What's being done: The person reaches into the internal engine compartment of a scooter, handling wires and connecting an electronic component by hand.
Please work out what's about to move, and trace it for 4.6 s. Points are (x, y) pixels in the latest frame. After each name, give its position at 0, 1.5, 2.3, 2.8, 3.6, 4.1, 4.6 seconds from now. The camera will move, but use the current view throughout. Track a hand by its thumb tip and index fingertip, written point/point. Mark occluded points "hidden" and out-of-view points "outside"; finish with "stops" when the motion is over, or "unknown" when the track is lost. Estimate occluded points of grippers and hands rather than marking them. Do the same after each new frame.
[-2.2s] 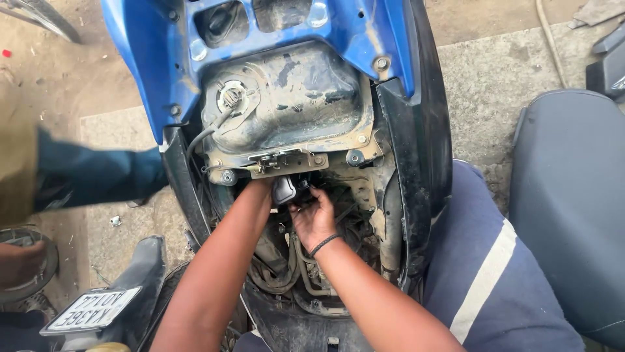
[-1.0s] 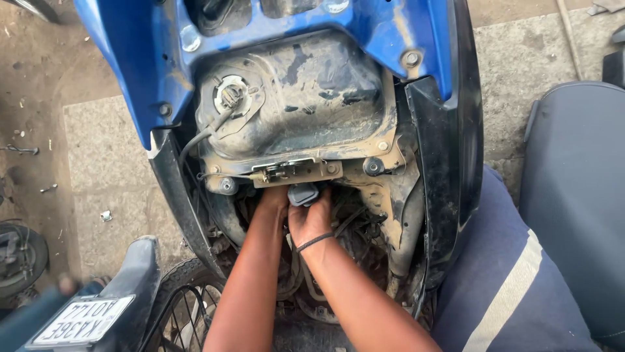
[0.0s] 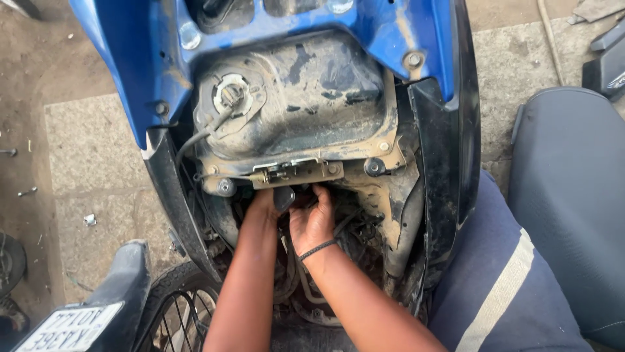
black electronic component: (285, 198) (289, 193) (269, 192) (269, 192) (268, 195) (278, 193) hidden
left hand: (275, 162)/(285, 157) (265, 181)/(271, 175) (273, 206)/(262, 192) (261, 209)/(249, 192) (258, 211)/(253, 189) (253, 191)/(258, 175) (251, 201)/(271, 181)
right hand: (316, 185)/(308, 178) (306, 191)/(306, 180) (292, 161)/(292, 156) (290, 160)/(289, 157) (287, 171)/(287, 169) (282, 190)/(282, 179) (276, 223)/(276, 214)

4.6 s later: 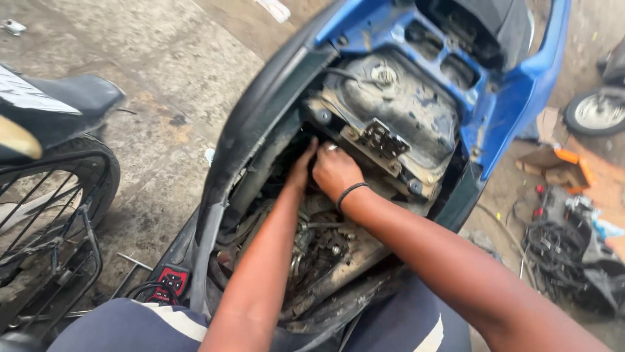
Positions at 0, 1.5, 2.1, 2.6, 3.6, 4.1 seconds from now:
left hand: (313, 141)/(320, 147) (322, 150)/(322, 144) (328, 150)/(329, 141) (330, 152)/(329, 143) (323, 155)/(327, 144) (330, 161)/(329, 150)
right hand: (325, 167)/(327, 163) (305, 209)/(310, 185) (327, 164)/(340, 170) (330, 167)/(325, 170) (328, 167)/(323, 178) (328, 168)/(322, 177)

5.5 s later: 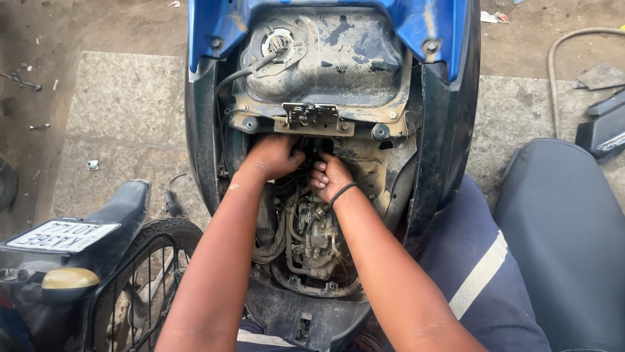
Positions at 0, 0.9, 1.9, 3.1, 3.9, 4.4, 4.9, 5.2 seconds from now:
left hand: (301, 157)/(297, 137) (320, 133)/(319, 125) (325, 127)/(322, 114) (319, 135)/(323, 140) (325, 127)/(328, 120) (325, 121)/(329, 114) (312, 119)/(306, 110) (314, 129)/(312, 124)
right hand: (321, 151)/(322, 158) (321, 154)/(314, 159) (325, 147)/(324, 155) (323, 145)/(319, 149) (321, 153)/(316, 162) (315, 156)/(314, 166) (423, 190)/(415, 183) outside

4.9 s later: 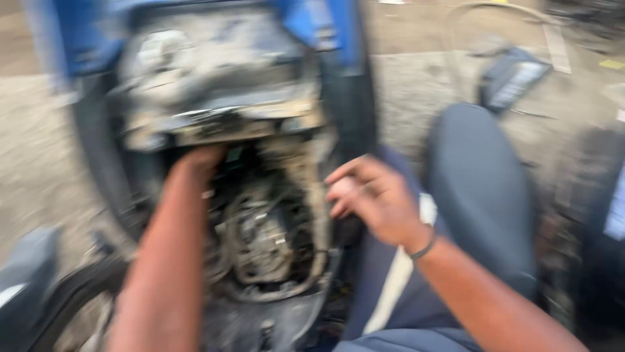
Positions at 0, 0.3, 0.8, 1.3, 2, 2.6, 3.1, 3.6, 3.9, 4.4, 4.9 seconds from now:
left hand: (230, 122)/(223, 113) (231, 134)/(230, 128) (236, 132)/(243, 130) (237, 141)/(243, 142) (227, 139)/(238, 143) (233, 143)/(241, 144) (240, 130)/(243, 126) (247, 125)/(243, 125) (243, 125)/(246, 127) (254, 127)/(253, 117) (241, 118)/(237, 109)
right hand: (343, 183)/(336, 177) (534, 126)/(526, 125) (436, 142)/(430, 143) (325, 279)/(325, 273) (234, 151)/(228, 156) (233, 152)/(232, 166) (244, 162)/(250, 163) (234, 164)/(247, 160) (248, 150)/(246, 158) (247, 147)/(236, 160) (252, 187)/(265, 176)

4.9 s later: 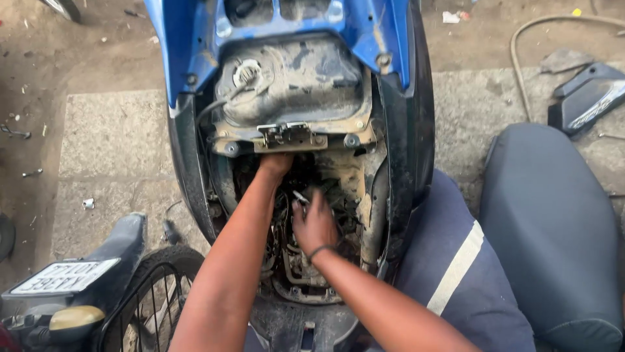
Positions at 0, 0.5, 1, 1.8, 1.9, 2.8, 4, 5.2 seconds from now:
left hand: (292, 142)/(290, 134) (290, 158)/(288, 151) (292, 161)/(287, 153) (285, 162)/(284, 155) (288, 160)/(285, 155) (294, 155)/(280, 152) (281, 168)/(277, 151) (294, 150)/(285, 134)
right hand: (296, 205)/(309, 196) (294, 177)/(300, 175) (286, 183)/(304, 169) (292, 171)/(306, 166) (293, 170)/(307, 166) (297, 173)/(299, 181) (277, 203)/(283, 182) (279, 189)/(293, 176)

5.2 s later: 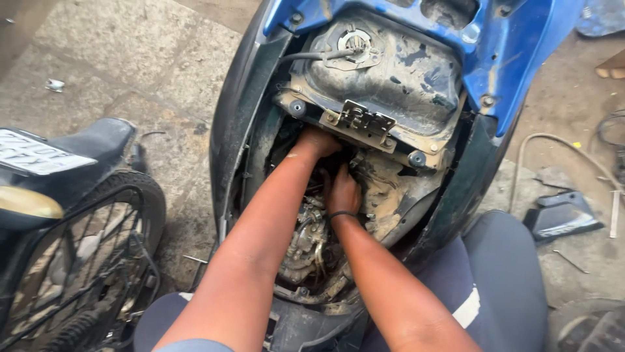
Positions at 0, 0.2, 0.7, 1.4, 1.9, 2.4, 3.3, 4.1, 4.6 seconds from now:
left hand: (346, 140)/(344, 120) (348, 138)/(346, 120) (348, 142)/(348, 124) (343, 145)/(344, 124) (344, 133)/(336, 113) (342, 129)/(336, 106) (321, 136)/(322, 122) (326, 142)/(334, 121) (332, 151)/(330, 138)
right hand: (325, 169)/(342, 163) (325, 168)/(343, 160) (333, 170)/(352, 154) (335, 165)/(346, 154) (381, 177)/(385, 167) (403, 181)/(404, 178) (399, 205)/(405, 208) (408, 199)/(419, 204) (423, 195)/(428, 194)

